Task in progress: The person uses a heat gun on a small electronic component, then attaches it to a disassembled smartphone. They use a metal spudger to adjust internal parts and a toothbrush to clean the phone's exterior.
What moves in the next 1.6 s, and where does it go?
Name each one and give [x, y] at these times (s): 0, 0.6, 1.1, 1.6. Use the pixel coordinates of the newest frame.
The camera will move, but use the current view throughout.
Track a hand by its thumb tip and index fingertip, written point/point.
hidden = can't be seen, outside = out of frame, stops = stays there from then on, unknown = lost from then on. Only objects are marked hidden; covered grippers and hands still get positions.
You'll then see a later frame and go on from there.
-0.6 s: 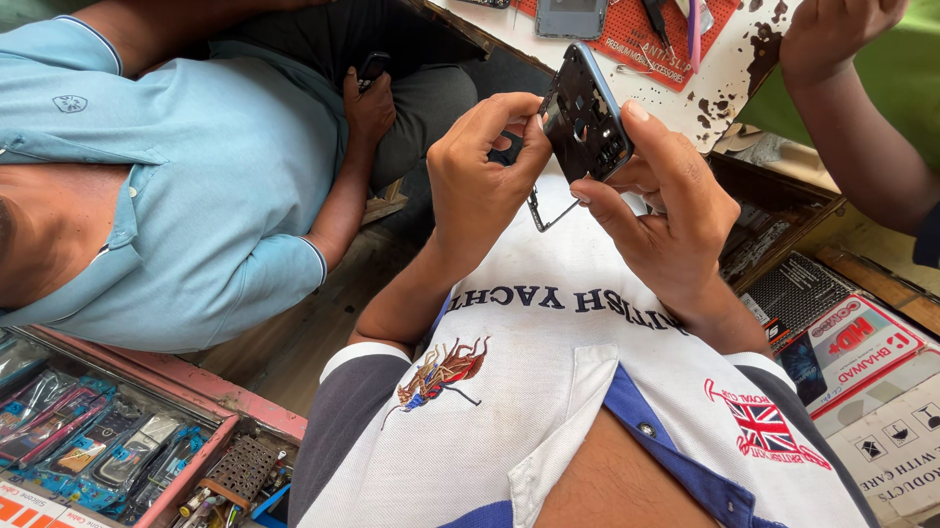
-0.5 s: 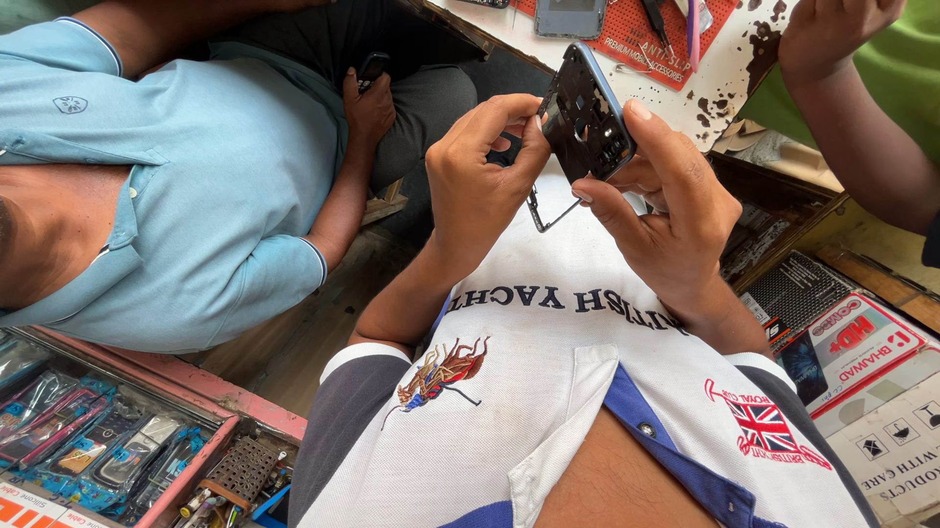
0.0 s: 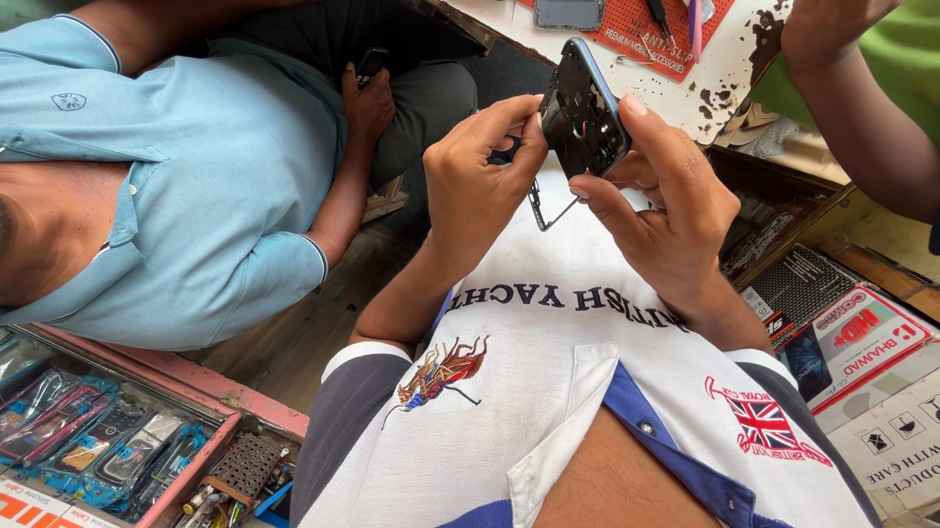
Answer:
disassembled black smartphone: [583, 113] [585, 114] [596, 106] [601, 104]
right hand: [574, 181]/[632, 109] [580, 182]/[641, 104] [594, 172]/[658, 88] [601, 162]/[662, 85]

